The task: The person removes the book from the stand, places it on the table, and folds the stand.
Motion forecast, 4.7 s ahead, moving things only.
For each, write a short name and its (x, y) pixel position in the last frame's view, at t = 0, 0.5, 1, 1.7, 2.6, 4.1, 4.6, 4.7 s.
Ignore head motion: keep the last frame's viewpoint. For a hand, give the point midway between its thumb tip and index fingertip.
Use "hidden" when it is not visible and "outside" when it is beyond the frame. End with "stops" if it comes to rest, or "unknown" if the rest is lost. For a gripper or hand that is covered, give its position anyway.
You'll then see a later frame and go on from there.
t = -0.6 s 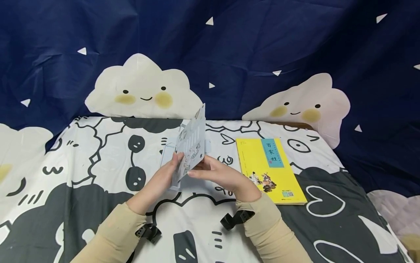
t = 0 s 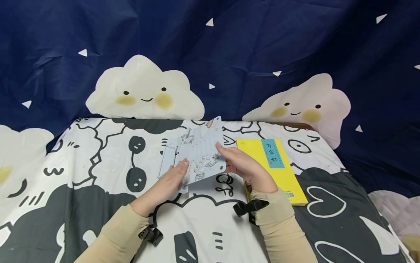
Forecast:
light blue folding book stand: (195, 154) (195, 158) (196, 160) (194, 162) stops
left hand: (193, 163) (195, 168) (195, 171) (192, 169) (168, 161) unknown
right hand: (216, 151) (225, 160) (229, 172) (228, 177) (227, 167) stops

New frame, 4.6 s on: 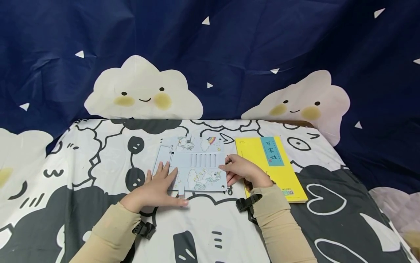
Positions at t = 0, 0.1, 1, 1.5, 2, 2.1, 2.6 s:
left hand: (187, 183) (187, 185) (185, 178) (186, 177) (189, 160) (192, 152) unknown

